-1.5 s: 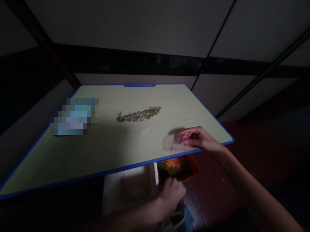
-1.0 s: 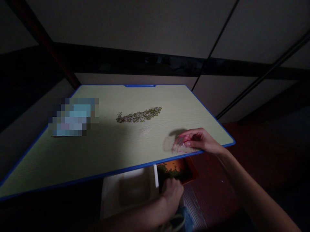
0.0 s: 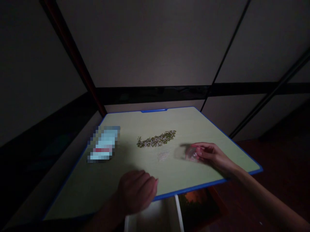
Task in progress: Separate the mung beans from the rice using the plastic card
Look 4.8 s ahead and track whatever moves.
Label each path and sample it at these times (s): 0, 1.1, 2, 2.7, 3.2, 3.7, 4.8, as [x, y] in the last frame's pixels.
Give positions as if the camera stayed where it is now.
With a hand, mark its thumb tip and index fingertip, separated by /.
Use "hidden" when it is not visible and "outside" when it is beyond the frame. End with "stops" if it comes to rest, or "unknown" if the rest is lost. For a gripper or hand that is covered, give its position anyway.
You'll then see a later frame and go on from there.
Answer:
clear pink plastic card: [190, 153] [166, 142] [169, 140] stops
left hand: [156, 181]/[152, 190] [134, 131]/[130, 141] [135, 131]/[132, 142] stops
right hand: [195, 152]/[190, 147] [168, 143]/[166, 138] [170, 141]/[169, 135] [172, 142]/[171, 137] [170, 143]/[169, 137] stops

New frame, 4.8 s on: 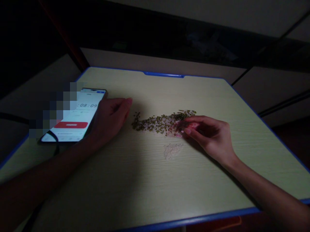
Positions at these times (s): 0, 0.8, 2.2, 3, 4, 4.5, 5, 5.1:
clear pink plastic card: [183, 127] [184, 125] [182, 126] [181, 126] [178, 128] [173, 131] [174, 129] [175, 129]
right hand: [185, 131]/[182, 123] [186, 128]/[185, 119] [185, 128]/[184, 120] [183, 129]/[181, 120] [181, 131]/[178, 122] [178, 134]/[175, 124] [178, 131]/[175, 123] [178, 131]/[175, 122]

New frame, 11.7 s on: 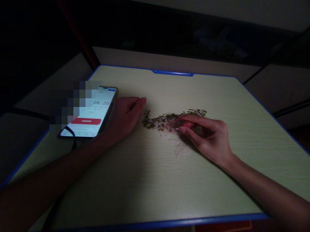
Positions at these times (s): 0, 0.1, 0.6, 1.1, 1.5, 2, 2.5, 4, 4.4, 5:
clear pink plastic card: [177, 125] [176, 124] [175, 126] [173, 129] [170, 131] [172, 128] [175, 125] [179, 126] [177, 126] [177, 124]
right hand: [182, 129]/[177, 121] [182, 128]/[178, 120] [181, 130]/[177, 121] [180, 131]/[174, 123] [177, 134]/[170, 126] [180, 132]/[176, 123] [181, 129]/[178, 120] [185, 130]/[181, 121] [182, 131]/[177, 121] [183, 129]/[179, 119]

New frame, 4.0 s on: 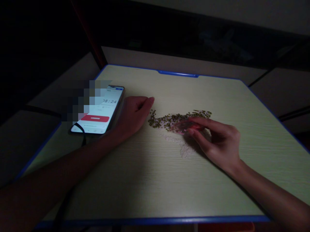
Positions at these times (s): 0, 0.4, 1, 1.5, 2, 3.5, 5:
clear pink plastic card: [185, 126] [183, 126] [183, 123] [182, 123] [180, 123] [177, 123] [178, 122]
right hand: [191, 130]/[187, 121] [188, 131]/[184, 121] [189, 129]/[185, 119] [188, 128]/[184, 119] [187, 128]/[183, 118] [184, 125]/[180, 118] [185, 125]/[181, 118]

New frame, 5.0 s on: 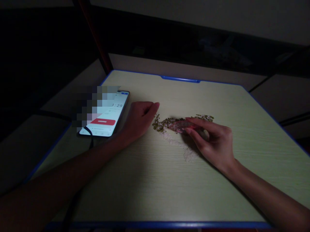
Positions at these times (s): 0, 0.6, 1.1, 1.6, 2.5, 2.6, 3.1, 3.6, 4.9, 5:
clear pink plastic card: [181, 126] [181, 127] [190, 129] [187, 129] [180, 129] [180, 129] [181, 127] [177, 125] [175, 132] [176, 131]
right hand: [188, 129]/[184, 122] [190, 131]/[185, 123] [195, 132]/[192, 123] [192, 132]/[189, 123] [186, 132]/[181, 125] [185, 132]/[180, 124] [187, 131]/[183, 123] [186, 129]/[181, 121] [182, 134]/[176, 128] [182, 134]/[176, 128]

